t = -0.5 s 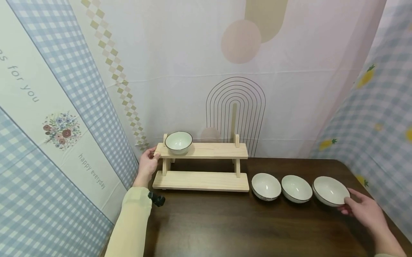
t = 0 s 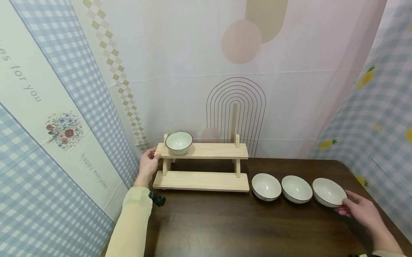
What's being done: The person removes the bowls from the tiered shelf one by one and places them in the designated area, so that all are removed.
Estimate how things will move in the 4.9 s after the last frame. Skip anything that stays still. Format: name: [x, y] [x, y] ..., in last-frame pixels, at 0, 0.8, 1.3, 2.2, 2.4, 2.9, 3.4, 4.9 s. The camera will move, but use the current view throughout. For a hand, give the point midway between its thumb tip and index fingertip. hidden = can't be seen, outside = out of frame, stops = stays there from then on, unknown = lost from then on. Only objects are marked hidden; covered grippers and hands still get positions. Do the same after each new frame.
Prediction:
right hand: [346, 194] [348, 197] [345, 192] [350, 190] [351, 186] [323, 174] [292, 171] [211, 162]

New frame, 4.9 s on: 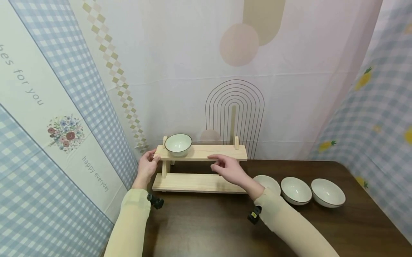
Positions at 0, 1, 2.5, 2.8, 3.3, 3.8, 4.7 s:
white ceramic bowl with dark rim: [178, 145] [178, 145] [180, 144] [181, 144] [195, 151] [228, 159] [292, 170]
right hand: [211, 161] [191, 142] [195, 140] [196, 141] [210, 148] [241, 158] [303, 170]

